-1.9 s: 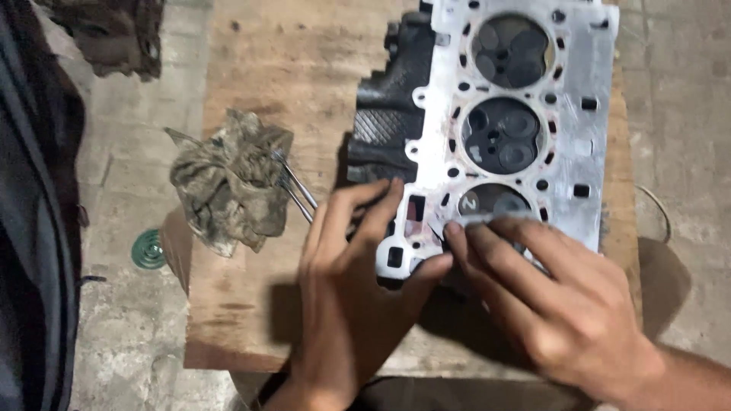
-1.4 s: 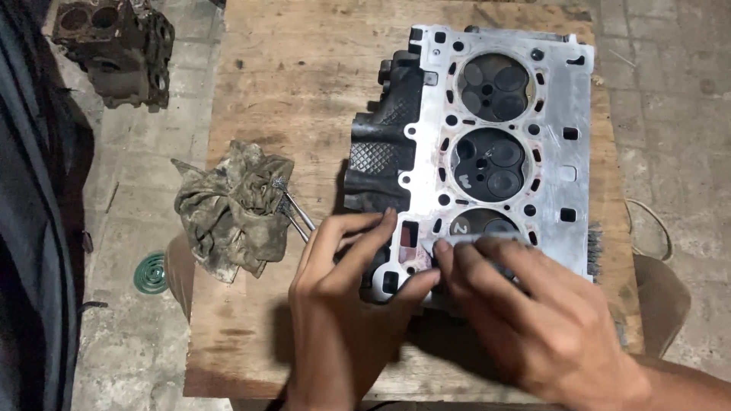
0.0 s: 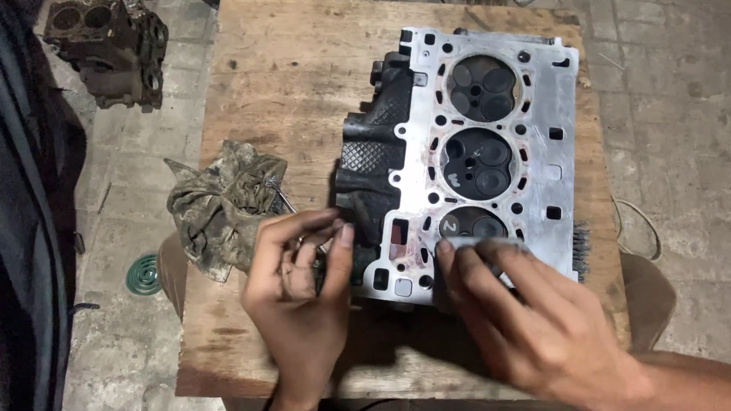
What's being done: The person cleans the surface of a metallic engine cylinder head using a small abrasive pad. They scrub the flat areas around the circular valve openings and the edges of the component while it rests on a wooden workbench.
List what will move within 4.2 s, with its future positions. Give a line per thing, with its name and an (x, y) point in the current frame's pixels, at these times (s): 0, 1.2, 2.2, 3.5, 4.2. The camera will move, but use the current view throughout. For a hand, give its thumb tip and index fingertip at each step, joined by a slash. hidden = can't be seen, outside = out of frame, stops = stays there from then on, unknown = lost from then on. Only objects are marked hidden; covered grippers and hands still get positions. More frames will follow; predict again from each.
flat metal scraper blade: (474, 243) (466, 226) (463, 230) (493, 273) (465, 360)
left hand: (347, 230)/(328, 216) (253, 226)/(252, 217) (427, 265)/(391, 203) (498, 303)/(466, 229) (437, 347)/(407, 288)
right hand: (448, 271)/(444, 249) (449, 249)/(457, 253) (446, 267)/(447, 242) (508, 287)/(512, 253) (472, 387)/(484, 387)

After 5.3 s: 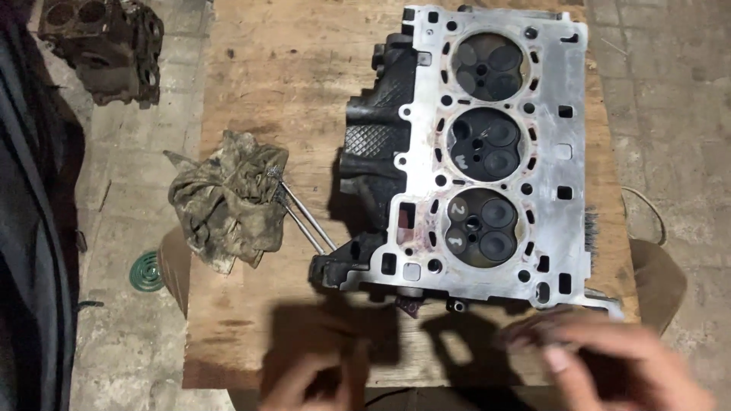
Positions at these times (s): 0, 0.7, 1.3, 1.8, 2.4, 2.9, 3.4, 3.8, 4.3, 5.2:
flat metal scraper blade: (535, 340) (469, 250) (484, 240) (483, 235) (375, 311) (356, 312) (354, 312) (387, 306) (471, 255) (467, 231)
left hand: (358, 334)/(354, 360) (311, 318)/(325, 304) (330, 287)/(310, 281) (314, 285)/(329, 249) (339, 306)/(340, 281) (334, 296)/(331, 285) (325, 296)/(321, 278) (304, 299)/(292, 298) (418, 302)/(388, 256) (447, 237)/(402, 171)
right hand: (540, 354)/(544, 327) (491, 238)/(482, 225) (506, 227)/(498, 215) (502, 229)/(502, 213) (386, 323)/(388, 297) (358, 317)/(366, 329) (359, 319)/(365, 329) (398, 315)/(411, 297) (486, 255)/(479, 249) (472, 245)/(462, 232)

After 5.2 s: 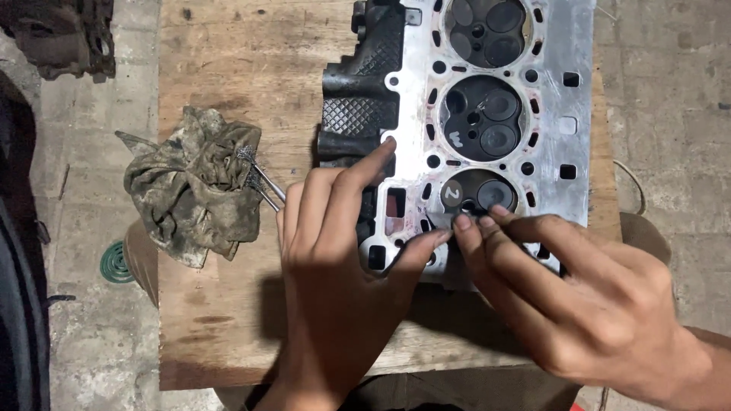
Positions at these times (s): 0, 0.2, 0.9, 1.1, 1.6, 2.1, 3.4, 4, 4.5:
flat metal scraper blade: (466, 220) (463, 216) (468, 217) (464, 213) (470, 214) (464, 214) (458, 178) (444, 140) (443, 144)
left hand: (443, 228)/(389, 151) (441, 219)/(388, 151) (441, 220)/(376, 136) (441, 221)/(362, 134) (440, 221)/(310, 115) (438, 220)/(289, 100) (437, 183)/(280, 52) (427, 146)/(277, 19) (426, 156)/(286, 11)
right hand: (471, 237)/(459, 222) (467, 230)/(456, 216) (466, 239)/(459, 222) (462, 236)/(461, 221) (464, 231)/(465, 233) (465, 242)/(468, 213) (472, 196)/(457, 190) (466, 152)/(458, 154) (468, 164)/(449, 156)

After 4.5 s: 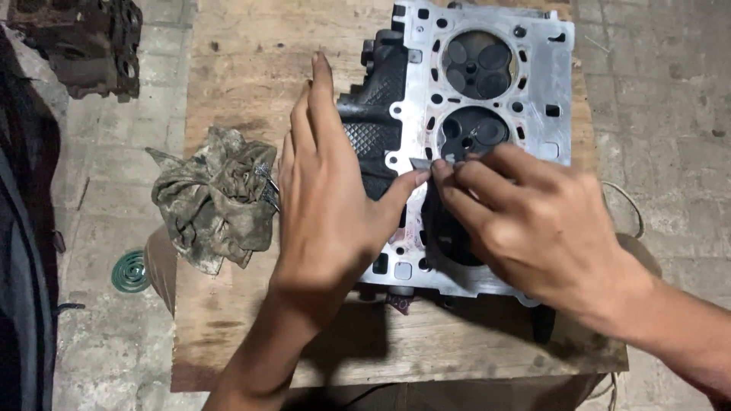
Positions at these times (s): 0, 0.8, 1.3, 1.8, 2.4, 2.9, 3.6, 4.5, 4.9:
flat metal scraper blade: (440, 166) (439, 154) (440, 153) (444, 157) (445, 122) (454, 126) (456, 135) stops
left hand: (426, 176)/(310, 56) (431, 163)/(319, 44) (425, 162)/(341, 54) (424, 170)/(350, 60) (395, 109)/(419, 54) (399, 120)/(430, 107) (409, 117)/(441, 123) (395, 129)/(445, 123) (393, 121)/(441, 121)
right hand: (462, 183)/(445, 175) (466, 165)/(449, 164) (455, 168)/(451, 172) (450, 173)/(439, 163) (464, 133)/(462, 113) (450, 136)/(461, 129) (456, 145)/(465, 142) (465, 138)/(468, 142) (457, 142)/(461, 137)

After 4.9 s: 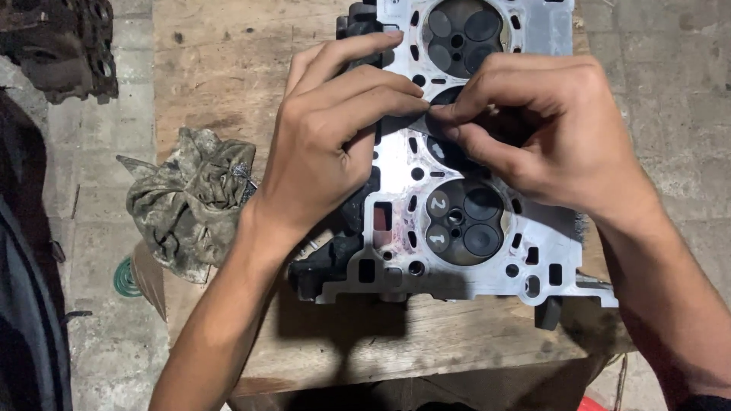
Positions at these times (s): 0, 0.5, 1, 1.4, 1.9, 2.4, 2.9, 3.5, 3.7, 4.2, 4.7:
flat metal scraper blade: (436, 123) (425, 120) (426, 119) (435, 116) (430, 132) (553, 222) (549, 221) (544, 73) (520, 10) (478, 16) (470, 14)
left hand: (365, 112)/(419, 109) (364, 98)/(408, 101) (362, 102)/(406, 104) (354, 101)/(406, 94) (469, 156)/(454, 125) (362, 64)/(368, 62) (331, 77)/(446, 47) outside (392, 20)/outside (374, 23)/outside (367, 18)/outside
right hand: (439, 130)/(443, 125) (422, 121)/(429, 116) (422, 121)/(427, 113) (429, 127)/(426, 115) (455, 129)/(458, 96) (562, 221)/(584, 191) (555, 220)/(566, 184) (555, 77)/(553, 57) (499, 2)/outside (460, 13)/outside (457, 9)/outside

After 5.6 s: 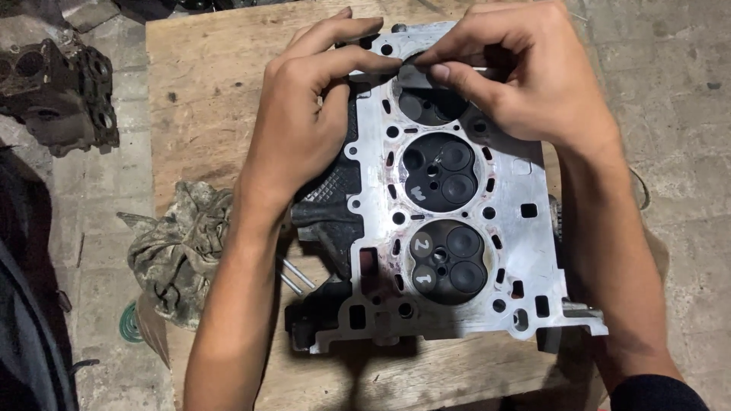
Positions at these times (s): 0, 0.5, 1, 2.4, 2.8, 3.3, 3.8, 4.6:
flat metal scraper blade: (428, 76) (606, 251) hidden hidden hidden hidden hidden hidden
small maroon abrasive pad: (398, 340) (398, 340) (398, 340) (478, 332) (471, 310) (461, 325) (462, 325) (525, 255)
left hand: (333, 81)/(393, 60) (332, 104)/(387, 105) (292, 151)/(318, 136) (365, 95)/(394, 84) (371, 93)/(397, 83) (376, 96)/(398, 87) (380, 95)/(400, 83) (369, 95)/(392, 84)
right hand: (427, 71)/(423, 66) (618, 249)/(594, 235) (490, 335)/(495, 323) (495, 383)/(468, 354) (470, 379)/(473, 321) (487, 350)/(470, 333) (496, 333)/(479, 314) (526, 292)/(515, 281)

